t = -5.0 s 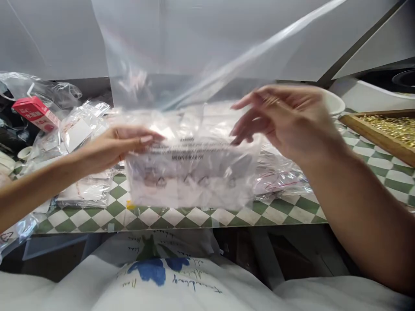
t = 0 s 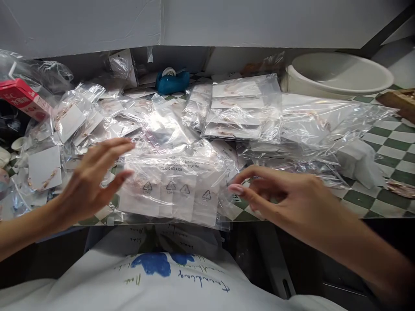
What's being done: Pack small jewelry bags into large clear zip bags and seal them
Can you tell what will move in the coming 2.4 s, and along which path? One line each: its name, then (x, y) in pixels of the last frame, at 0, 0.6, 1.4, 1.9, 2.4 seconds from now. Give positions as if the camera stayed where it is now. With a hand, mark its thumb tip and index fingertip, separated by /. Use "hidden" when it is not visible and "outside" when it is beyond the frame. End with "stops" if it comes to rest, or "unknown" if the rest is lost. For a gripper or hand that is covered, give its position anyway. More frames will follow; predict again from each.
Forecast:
large clear zip bag filled with jewelry packets: (176, 181) (185, 186) (177, 185) (173, 185) (174, 188)
left hand: (132, 173)/(139, 148) (163, 219)/(176, 167) (174, 212)/(182, 164) (153, 225)/(172, 168) (150, 237)/(172, 172)
right hand: (230, 190)/(238, 192) (243, 166)/(255, 182) (175, 200)/(179, 164) (179, 206)/(173, 171) (189, 236)/(175, 183)

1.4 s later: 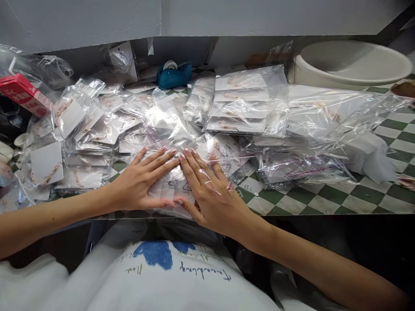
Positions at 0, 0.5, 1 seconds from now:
left hand: (174, 206)/(183, 159) (154, 219)/(172, 163) (150, 231)/(172, 167)
right hand: (175, 195)/(179, 159) (180, 201)/(173, 167) (189, 230)/(175, 178)

